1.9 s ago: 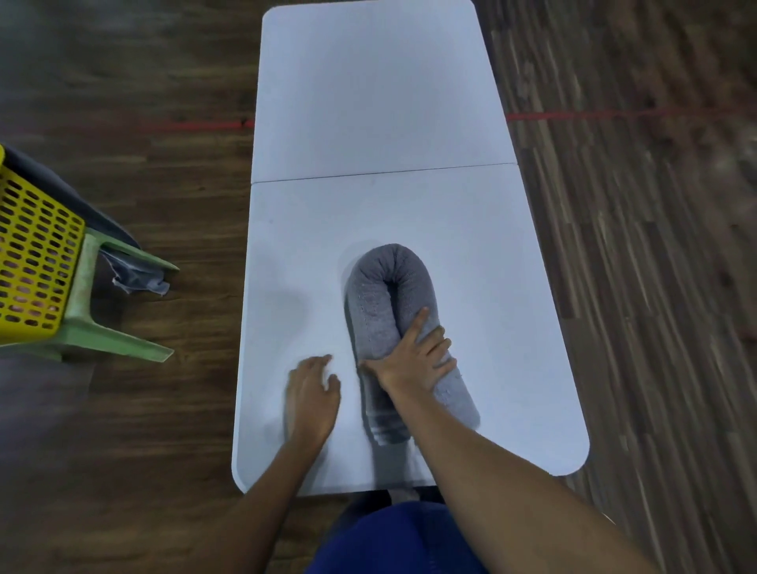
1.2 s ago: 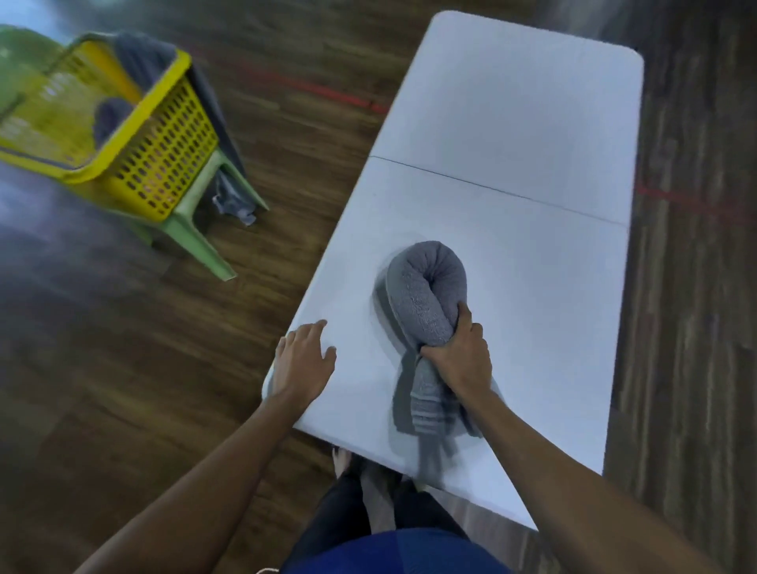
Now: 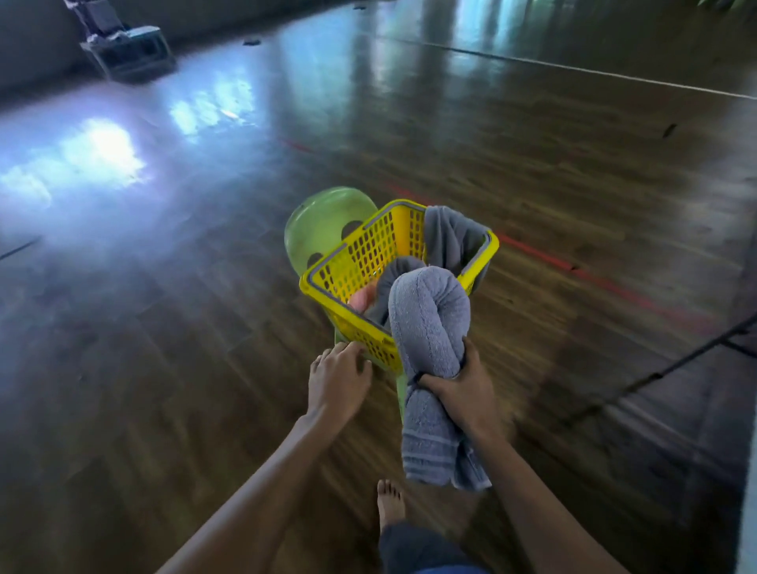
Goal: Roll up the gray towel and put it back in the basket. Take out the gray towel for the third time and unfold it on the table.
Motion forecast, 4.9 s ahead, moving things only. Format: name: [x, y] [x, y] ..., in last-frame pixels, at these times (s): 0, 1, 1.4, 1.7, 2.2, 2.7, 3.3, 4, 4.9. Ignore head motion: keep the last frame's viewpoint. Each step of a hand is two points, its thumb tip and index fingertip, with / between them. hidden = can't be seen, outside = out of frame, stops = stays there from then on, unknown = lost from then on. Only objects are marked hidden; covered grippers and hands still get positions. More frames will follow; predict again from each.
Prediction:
gray towel: [434, 367] [379, 279] [379, 307] [379, 305] [378, 295] stops
left hand: [365, 361]/[366, 349] [338, 251]/[344, 238] [330, 270]/[342, 247] [334, 270]/[343, 246] [376, 233]/[387, 230] [476, 257]/[483, 259] [490, 243]/[496, 242] [450, 213]/[452, 215] [458, 209]/[457, 210]
right hand: [415, 379]/[450, 337] [370, 291]/[383, 264] [375, 323]/[383, 296] [366, 315]/[384, 296] [399, 251]/[403, 250] [512, 276]/[512, 274] [520, 246]/[516, 245] [461, 201]/[456, 204] [459, 189]/[462, 188]

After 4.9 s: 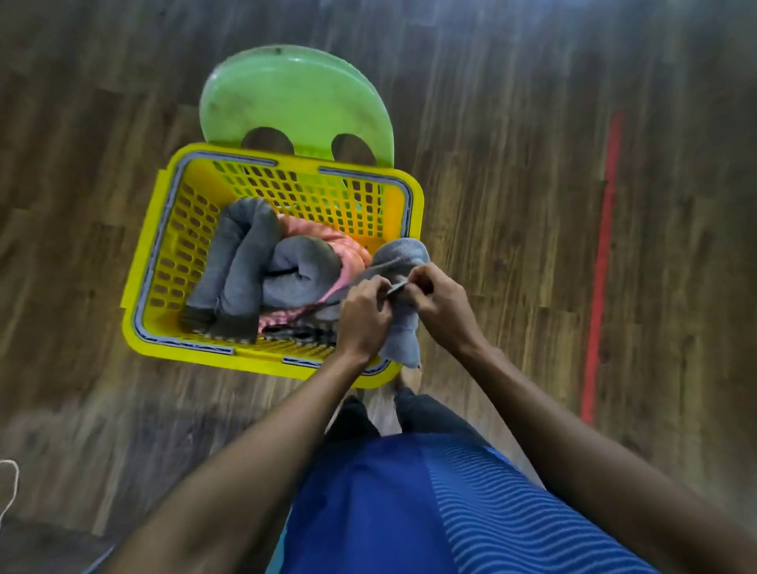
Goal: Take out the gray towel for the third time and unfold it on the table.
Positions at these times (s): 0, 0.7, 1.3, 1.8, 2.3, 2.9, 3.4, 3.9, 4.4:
gray towel: [397, 296] [394, 293] [385, 287] [393, 273] [410, 260] [402, 291] [409, 272] [436, 260] [437, 254]
left hand: [387, 299]/[391, 296] [328, 267]/[337, 259] [368, 223]/[385, 226] [385, 169]/[399, 185] [391, 165]/[403, 164] [481, 182]/[471, 190] [460, 179]/[459, 203] [410, 184]/[406, 219] [414, 181]/[404, 219]
right hand: [410, 284]/[411, 290] [460, 257]/[453, 258] [437, 232]/[435, 248] [457, 220]/[465, 199] [520, 165]/[501, 191] [488, 167]/[484, 162] [502, 155]/[480, 154] [597, 131]/[574, 123] [598, 144]/[587, 163]

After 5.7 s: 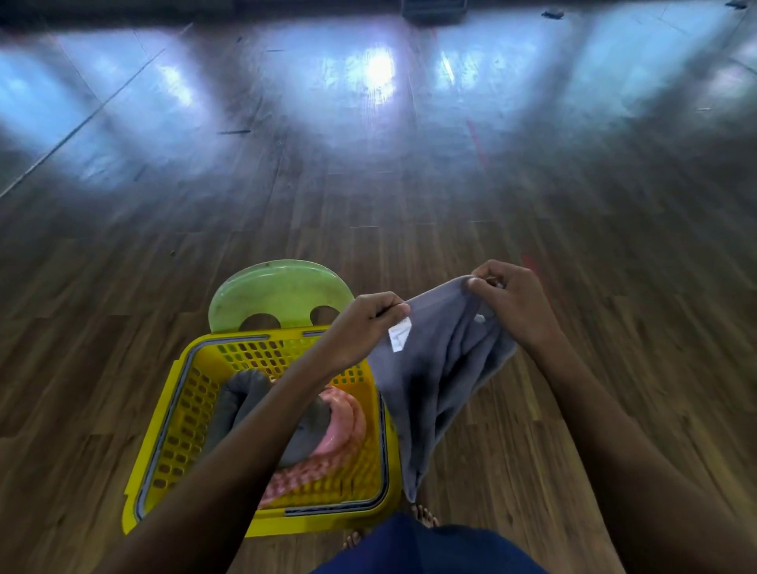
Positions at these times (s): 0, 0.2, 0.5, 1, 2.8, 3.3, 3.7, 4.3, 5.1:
gray towel: [435, 361] [449, 359] [498, 360] [650, 523] outside outside outside outside hidden
left hand: [408, 308]/[397, 326] [410, 300]/[403, 319] [484, 271]/[468, 294] outside outside outside outside outside outside
right hand: [469, 279]/[469, 289] [506, 275]/[502, 285] [586, 285]/[579, 289] outside unknown

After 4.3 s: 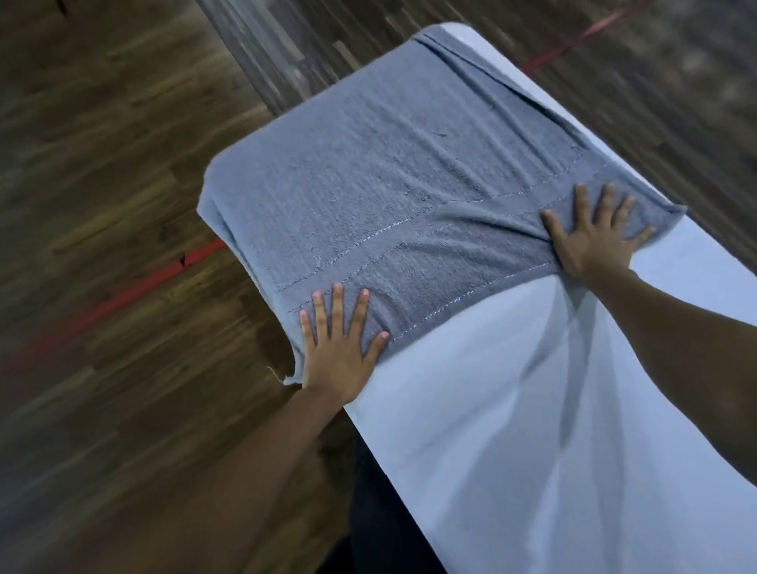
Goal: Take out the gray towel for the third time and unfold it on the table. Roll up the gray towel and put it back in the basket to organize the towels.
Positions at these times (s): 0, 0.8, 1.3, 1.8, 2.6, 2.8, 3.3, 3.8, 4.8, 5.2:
gray towel: [408, 195] [527, 359] [574, 426] [590, 405] [590, 405] [590, 405] [590, 405] [606, 411] [595, 359] [547, 342]
left hand: [382, 332]/[357, 289] outside outside outside outside outside outside outside outside [752, 258]/[729, 260]
right hand: [547, 213]/[581, 190] outside outside outside outside outside outside outside [756, 256]/[748, 272] [641, 216]/[630, 241]

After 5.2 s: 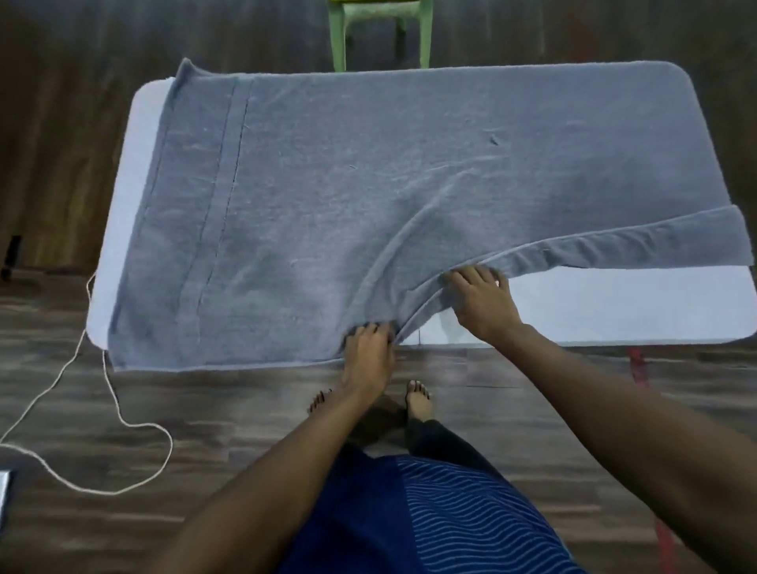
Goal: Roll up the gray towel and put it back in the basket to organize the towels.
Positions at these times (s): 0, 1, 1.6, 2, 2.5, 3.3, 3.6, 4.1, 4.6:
gray towel: [414, 201] [407, 216] [422, 213] [426, 218] [450, 218] [338, 225] stops
left hand: [385, 346]/[392, 336] [438, 389]/[452, 372] [607, 363]/[614, 352] [620, 367]/[621, 352] [653, 373]/[656, 367] [352, 390]/[354, 384] [129, 481]/[142, 469] outside outside
right hand: [462, 306]/[449, 283] [583, 337]/[570, 309] [642, 354]/[639, 340] [712, 328]/[712, 328] [738, 382]/[728, 375] [422, 353]/[411, 356] [208, 407]/[196, 414] [24, 325]/[10, 333] [56, 252]/[37, 250]

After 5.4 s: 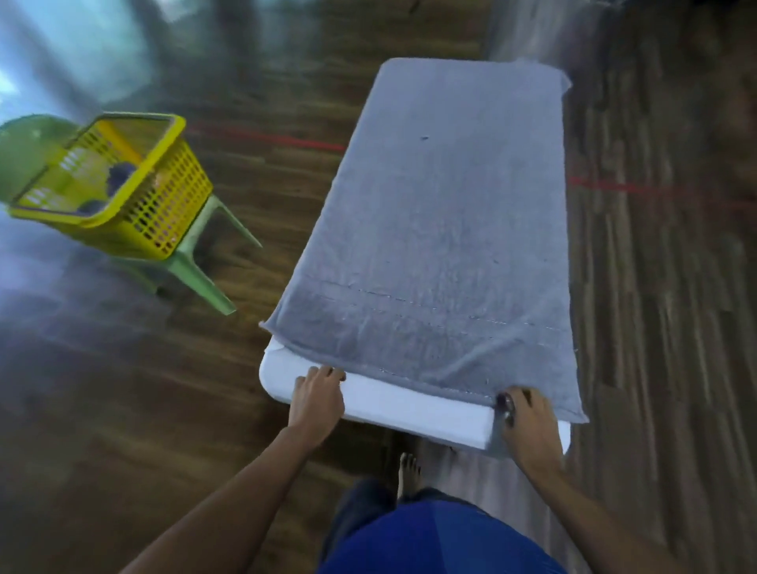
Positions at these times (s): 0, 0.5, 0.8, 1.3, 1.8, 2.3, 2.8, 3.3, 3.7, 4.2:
gray towel: [447, 225] [431, 214] [429, 212] [429, 207] [430, 210] stops
left hand: [334, 387]/[341, 377] [293, 364]/[308, 352] [281, 363]/[296, 355] [292, 347]/[295, 337] [282, 365]/[296, 348] [292, 350]/[296, 351] [295, 343]/[299, 336] [298, 346]/[306, 340] [300, 329]/[301, 326] [307, 343]/[309, 344]
right hand: [513, 432]/[505, 407] [531, 435]/[522, 412] [523, 439]/[517, 417] [525, 409]/[528, 399] [519, 415]/[521, 397] [519, 401]/[520, 405] [518, 400]/[517, 392] [512, 393]/[510, 387] [520, 380]/[525, 373] [503, 392]/[500, 378]

